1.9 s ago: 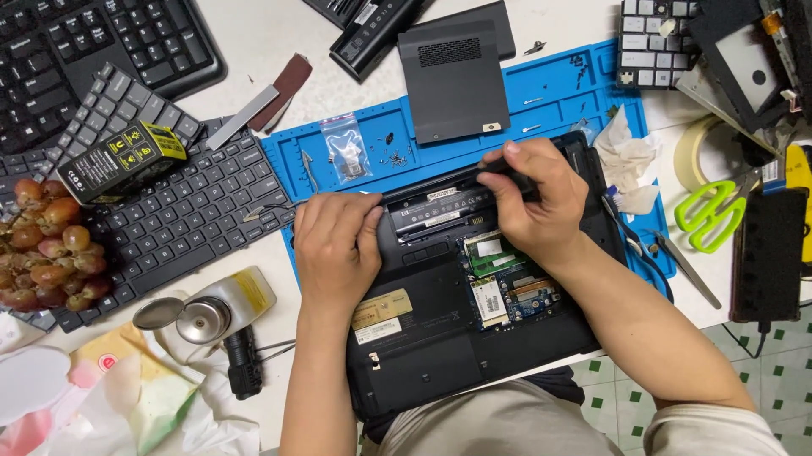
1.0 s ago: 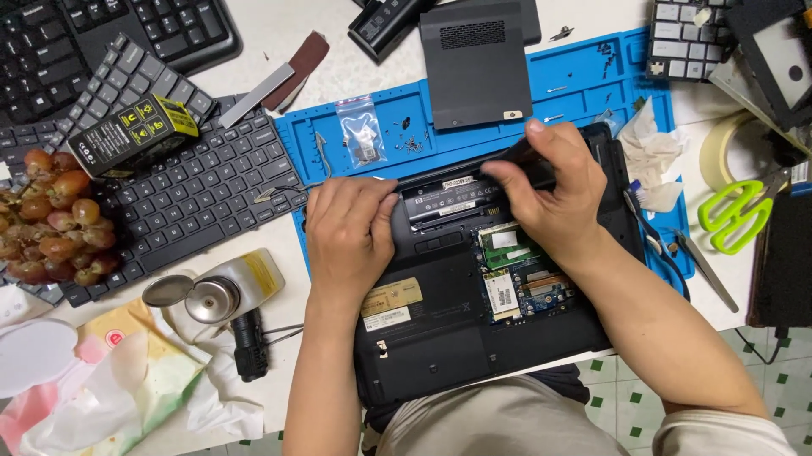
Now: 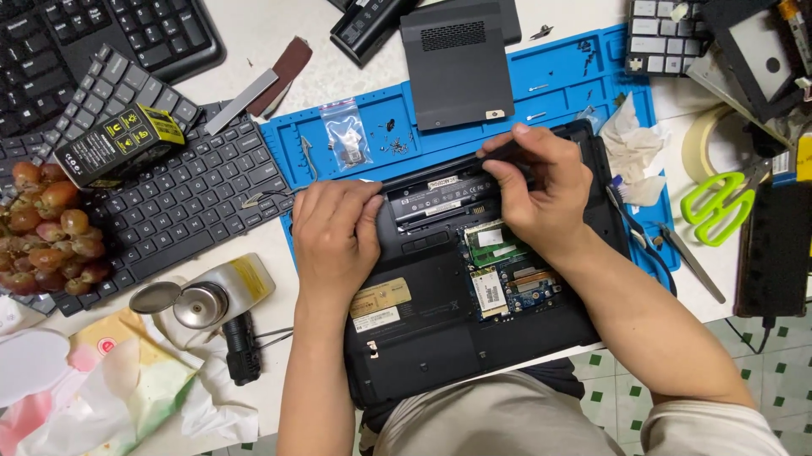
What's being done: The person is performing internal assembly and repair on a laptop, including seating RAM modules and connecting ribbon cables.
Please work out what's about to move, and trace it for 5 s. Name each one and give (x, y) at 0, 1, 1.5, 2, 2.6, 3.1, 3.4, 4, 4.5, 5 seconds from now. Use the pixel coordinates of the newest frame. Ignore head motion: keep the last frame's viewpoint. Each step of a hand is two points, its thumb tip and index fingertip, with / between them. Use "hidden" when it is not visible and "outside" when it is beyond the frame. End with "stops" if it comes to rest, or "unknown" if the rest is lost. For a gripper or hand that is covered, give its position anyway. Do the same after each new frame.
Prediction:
black precision screwdriver: (500, 153) (572, 127) (750, 74) (748, 73) (734, 76) (751, 76) (757, 77) (754, 79) (771, 99) (517, 173)
left hand: (376, 192)/(381, 187) (509, 186)/(502, 181) (528, 71)/(525, 76) (518, 71)/(540, 67) (522, 76)/(555, 67) (500, 76)/(516, 75) (523, 69)/(531, 78) (524, 69)/(530, 68) (381, 185)/(379, 184) (365, 188)/(369, 190)
right hand: (488, 158)/(515, 127) (563, 130)/(638, 72) (756, 69)/outside (750, 71)/outside (737, 69)/outside (747, 72)/outside (756, 72)/outside (756, 74)/outside (742, 85)/outside (500, 189)/(552, 140)

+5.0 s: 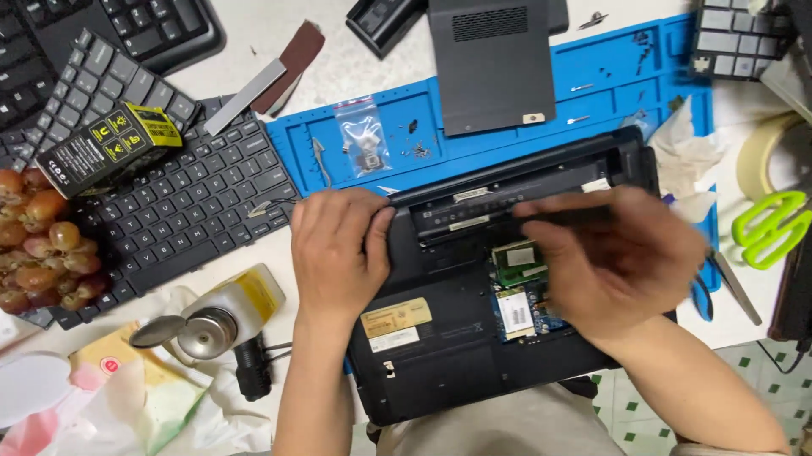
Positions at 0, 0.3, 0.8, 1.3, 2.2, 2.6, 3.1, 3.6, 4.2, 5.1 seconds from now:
black precision screwdriver: (567, 215) (485, 207) (474, 204) (471, 205) (459, 213) (451, 205) (439, 206) hidden hidden hidden
left hand: (382, 206)/(385, 207) (372, 203)/(376, 208) (337, 195)/(343, 196) (325, 193)/(331, 192) (327, 190)/(333, 188) (328, 191)/(334, 189) (384, 208)/(393, 195) (423, 190)/(415, 216) (429, 190)/(432, 218) (446, 210)/(444, 216)
right hand: (540, 223)/(620, 190) (470, 214)/(520, 189) (456, 207)/(494, 187) (447, 204)/(485, 190) (437, 215)/(467, 208) (428, 202)/(453, 193) (425, 206)/(438, 207) (415, 204)/(455, 195) (438, 181)/(458, 182) (417, 211)/(448, 199)

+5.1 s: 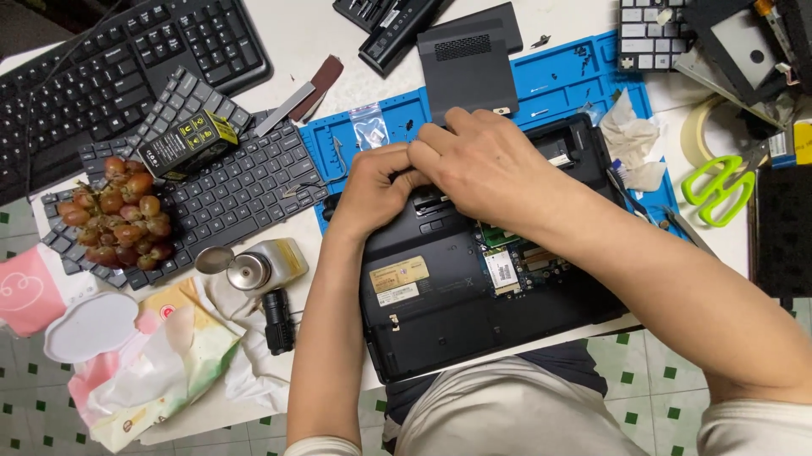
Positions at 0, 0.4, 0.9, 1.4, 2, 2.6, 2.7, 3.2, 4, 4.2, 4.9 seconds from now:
black precision screwdriver: hidden hidden hidden hidden hidden hidden hidden (468, 157) (529, 150) (616, 131) (723, 162)
left hand: (438, 170)/(436, 174) (437, 178)/(431, 173) (440, 184)/(439, 176) (444, 179)/(443, 173) (435, 172)/(440, 167) (434, 178)/(434, 173) (438, 179)/(433, 172) (379, 132)/(380, 109) (451, 182)/(451, 182) (469, 165)/(467, 161) (527, 70)/(546, 74)
right hand: (414, 167)/(438, 158) (422, 169)/(440, 166) (435, 169)/(441, 171) (429, 170)/(442, 166) (440, 164)/(447, 163) (420, 177)/(441, 168) (431, 172)/(440, 171) (469, 162)/(470, 153) (533, 147)/(527, 145) (639, 132)/(636, 125) (754, 158)/(745, 157)

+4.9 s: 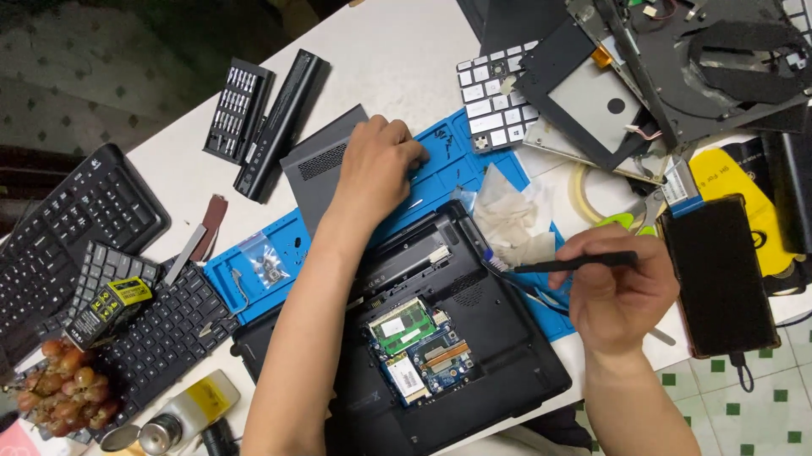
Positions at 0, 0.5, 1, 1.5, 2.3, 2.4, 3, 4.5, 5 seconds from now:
black precision screwdriver: (567, 265) (568, 263) (553, 269) (510, 266) (542, 251) (539, 257) (483, 278) (457, 266) (444, 238)
left hand: (402, 157)/(422, 156) (364, 176)/(371, 157) (298, 330)/(300, 315) (312, 329)/(316, 321) (323, 333)/(329, 317) (330, 338)/(331, 314) (332, 340)/(332, 313) (336, 341)/(327, 325) (335, 343)/(326, 325)
right hand: (590, 263)/(593, 252) (593, 262)/(593, 248) (545, 262)/(555, 257) (496, 268)/(535, 265) (537, 251)/(565, 250) (534, 257)/(563, 258) (464, 267)/(483, 267) (432, 255)/(449, 256) (433, 244)/(448, 226)

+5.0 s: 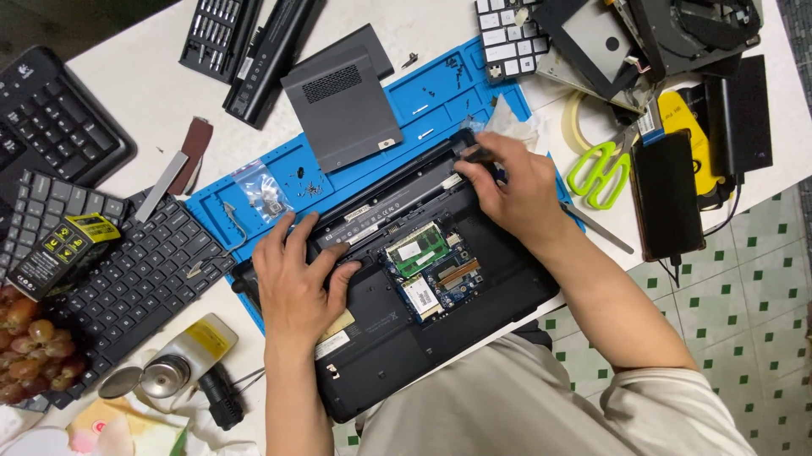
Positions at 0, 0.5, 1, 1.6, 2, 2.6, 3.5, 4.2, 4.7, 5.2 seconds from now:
left hand: (359, 263)/(343, 251) (359, 263)/(343, 251) (357, 263)/(340, 252) (356, 264)/(340, 254) (354, 264)/(338, 254) (388, 244)/(376, 222) (456, 158)/(449, 176) (468, 167)/(458, 173) (472, 172)/(449, 169) (472, 177)/(460, 169)
right hand: (463, 159)/(482, 139) (464, 161)/(481, 159) (474, 157)/(495, 161) (481, 160)/(492, 161) (492, 167)/(495, 165) (466, 172)/(481, 173) (457, 176)/(468, 174) (470, 152)/(484, 170) (463, 152)/(481, 162) (473, 162)/(479, 173)

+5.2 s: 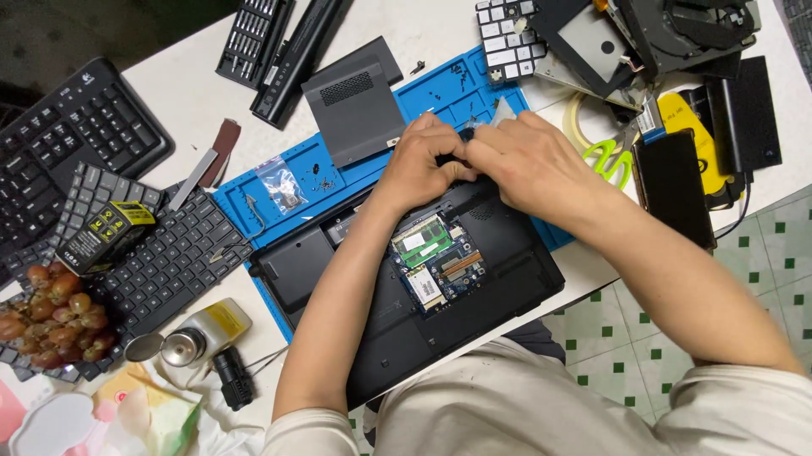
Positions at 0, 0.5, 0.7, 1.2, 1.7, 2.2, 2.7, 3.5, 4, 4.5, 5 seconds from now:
black precision screwdriver: hidden (498, 155) (528, 138) (552, 200) (553, 198) (560, 209) (563, 218) (534, 228) stops
small black flashlight: (233, 377) (233, 377) (233, 377) (233, 377) (250, 406) (300, 385) (374, 301) (428, 185) (436, 166) (437, 169) (430, 169)
left hand: (478, 174)/(466, 165) (475, 172)/(471, 161) (397, 164)/(407, 148) (270, 406)/(272, 394) (256, 418)/(242, 395) (285, 392)/(315, 356) (375, 325)/(380, 279) (446, 191)/(435, 163) (434, 185)/(422, 152) (450, 189)/(427, 170) (442, 186)/(427, 174)
right hand: (476, 155)/(482, 166) (483, 157)/(483, 153) (527, 133)/(529, 130) (583, 193)/(571, 187) (588, 201)/(568, 184) (593, 202)/(580, 193) (578, 213)/(580, 211) (545, 228)/(541, 222) stops

